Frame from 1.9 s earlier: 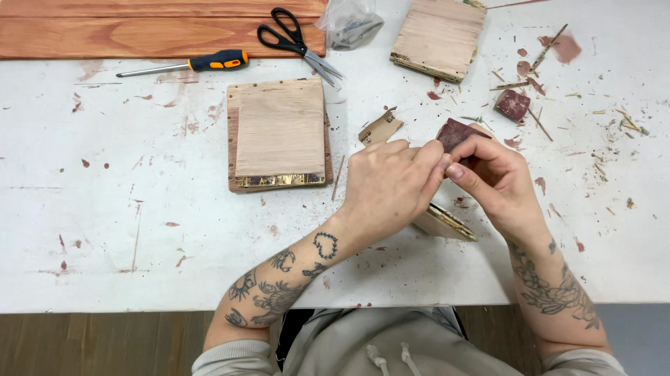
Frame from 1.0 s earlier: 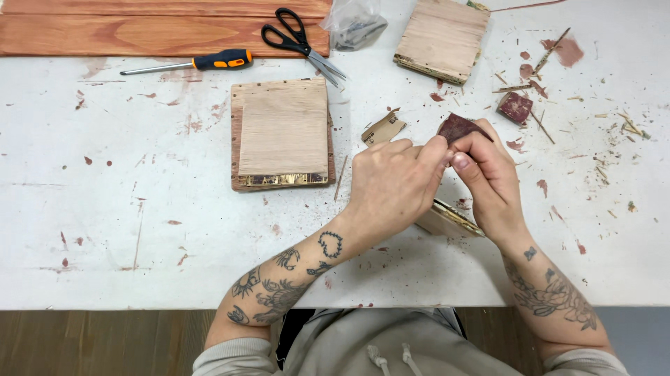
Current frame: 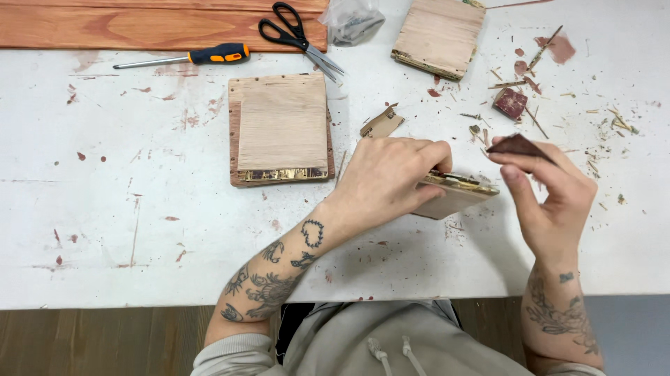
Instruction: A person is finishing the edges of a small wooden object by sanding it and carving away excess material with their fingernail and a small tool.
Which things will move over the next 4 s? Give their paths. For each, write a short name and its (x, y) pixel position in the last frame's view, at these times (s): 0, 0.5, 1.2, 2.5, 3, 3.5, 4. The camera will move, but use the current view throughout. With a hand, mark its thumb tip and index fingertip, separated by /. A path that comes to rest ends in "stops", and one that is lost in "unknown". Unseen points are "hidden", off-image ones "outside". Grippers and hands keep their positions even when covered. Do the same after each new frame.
plywood panel with rough gold edges: (445, 195) (429, 190) (422, 192) (429, 193) (429, 198) (429, 201) (419, 201)
flat dark red sandpaper piece: (518, 147) (504, 170) (506, 175) (515, 203) (511, 233) (487, 217) hidden
left hand: (442, 192)/(436, 172) (412, 188)/(424, 159) (413, 204)/(406, 182) (414, 208)/(410, 190) (414, 208)/(411, 195) (416, 211)/(414, 198) (404, 206)/(408, 207)
right hand: (500, 156)/(493, 157) (476, 175)/(481, 171) (473, 174)/(484, 176) (478, 183)/(491, 188) (473, 218)/(545, 201) (459, 206)/(491, 201) (504, 226)/(498, 228)

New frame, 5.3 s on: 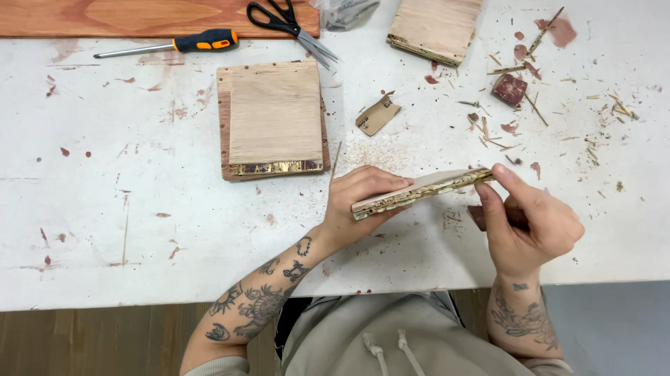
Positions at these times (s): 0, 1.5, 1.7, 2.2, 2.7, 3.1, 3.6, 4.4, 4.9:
plywood panel with rough gold edges: (422, 191) (422, 191) (424, 194) (418, 183) (415, 176) (413, 179) (411, 175) (399, 143) (407, 152)
flat dark red sandpaper piece: (492, 217) (496, 217) (496, 217) (517, 209) (480, 207) (461, 197) (457, 193) (426, 247) (432, 250)
left hand: (409, 204)/(406, 185) (409, 206)/(408, 190) (411, 206)/(407, 192) (405, 200)/(401, 182) (405, 188)/(391, 177) (407, 189)/(402, 179) (403, 186)/(398, 177) (391, 179)/(389, 140) (400, 194)/(406, 158)
right hand: (487, 185)/(509, 170) (482, 189)/(505, 191) (487, 189)/(506, 192) (508, 184)/(529, 188) (467, 175)/(486, 157) (441, 168)/(449, 154) (439, 166)/(442, 155) (406, 214)/(414, 215) (402, 208)/(406, 224)

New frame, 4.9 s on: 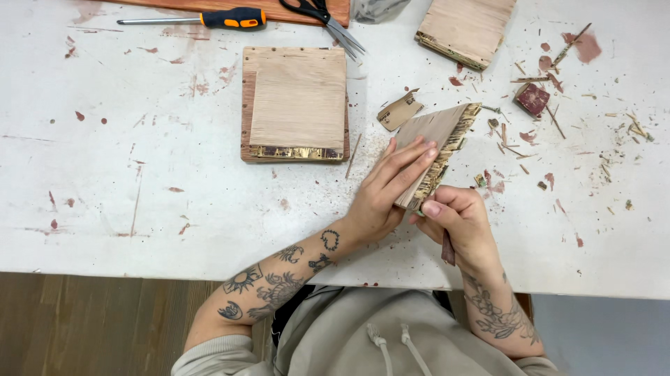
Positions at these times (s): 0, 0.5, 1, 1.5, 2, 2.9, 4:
plywood panel with rough gold edges: (437, 146) (438, 143) (426, 141) (427, 141) (428, 137) (449, 164) (445, 162)
flat dark red sandpaper piece: (448, 247) (438, 248) (482, 196) (442, 224) (432, 231) (508, 198) (508, 178)
left hand: (424, 189)/(436, 152) (429, 191)/(437, 145) (412, 166)/(412, 125) (413, 167)/(415, 126) (438, 197)/(425, 138) (418, 167)/(419, 145) (417, 177)/(415, 152)
right hand: (422, 203)/(423, 219) (415, 207)/(408, 216) (488, 160)/(487, 143) (426, 196)/(432, 176) (414, 200)/(442, 169) (512, 158)/(529, 142) (474, 150)/(485, 131)

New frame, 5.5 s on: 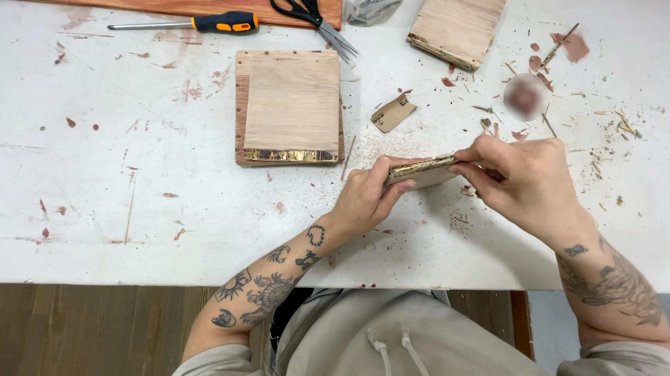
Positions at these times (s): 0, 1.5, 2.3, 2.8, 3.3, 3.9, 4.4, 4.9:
plywood panel with rough gold edges: (429, 172) (429, 164) (438, 165) (437, 165) (446, 183) (437, 213) (451, 161) (447, 157)
flat dark red sandpaper piece: hidden (461, 184) (516, 187) (515, 180) (514, 185) (526, 187) (536, 189) (538, 154)
left hand: (411, 183)/(409, 160) (406, 176)/(402, 166) (409, 182)/(406, 164) (407, 179)/(401, 164) (423, 223)/(430, 182) (470, 213)/(493, 172) (442, 166)/(435, 140) (434, 169)/(423, 151)
right hand: (456, 164)/(467, 163) (439, 156)/(434, 145) (498, 153)/(514, 139) (494, 149)/(510, 139) (495, 152)/(508, 139) (484, 159)/(479, 149) (580, 140)/(547, 169) (559, 136)/(558, 149)

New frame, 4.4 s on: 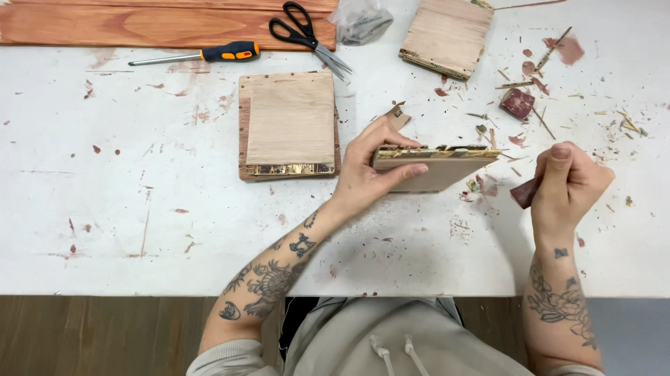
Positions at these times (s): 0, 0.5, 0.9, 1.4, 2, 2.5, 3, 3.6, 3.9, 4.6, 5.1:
plywood panel with rough gold edges: (433, 167) (432, 164) (430, 154) (434, 159) (426, 181) (424, 182) (422, 175) (423, 164) stops
flat dark red sandpaper piece: (527, 191) (525, 157) (554, 111) (545, 146) (534, 191) (531, 205) (520, 193) (510, 181) (494, 185) (494, 181) (493, 177)
left hand: (425, 172)/(417, 148) (420, 176)/(410, 160) (421, 173)/(418, 146) (423, 177)/(425, 149) (411, 188)/(414, 165) (411, 191)/(415, 166) (410, 189)/(412, 164) (408, 176)/(405, 156) stops
right hand: (563, 142)/(537, 171) (543, 139)/(544, 151) (571, 117)/(582, 128) (524, 136)/(506, 125) (484, 187)/(482, 165) (484, 184)/(488, 176) (491, 170)/(510, 167) (472, 151)/(481, 150) (465, 149)/(482, 144) (472, 150)/(483, 152) (468, 148)/(484, 155)

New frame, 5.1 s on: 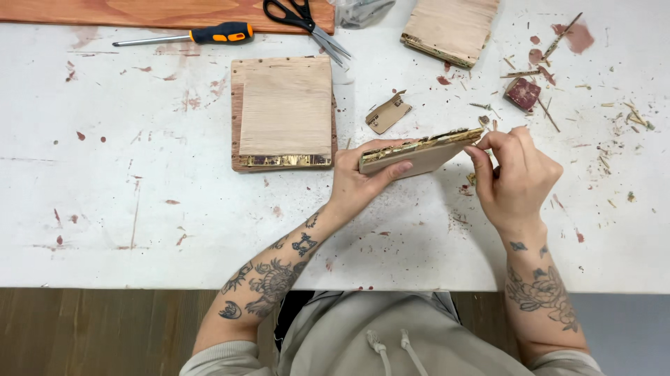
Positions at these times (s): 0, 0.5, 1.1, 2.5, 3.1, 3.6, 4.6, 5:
plywood panel with rough gold edges: (421, 154) (408, 142) (416, 146) stops
flat dark red sandpaper piece: (495, 173) (509, 189) (497, 165) (483, 172) (487, 172) (483, 175) (510, 161) (493, 167)
left hand: (408, 167)/(404, 144) (392, 149)/(388, 130) (401, 160)/(395, 136) stops
right hand: (471, 142)/(487, 150) (484, 155)/(495, 174) (467, 126)/(476, 123) (458, 136)/(470, 128) (459, 133)/(476, 129) (460, 137)/(466, 132) (507, 115)/(514, 121) (462, 140)/(475, 129)

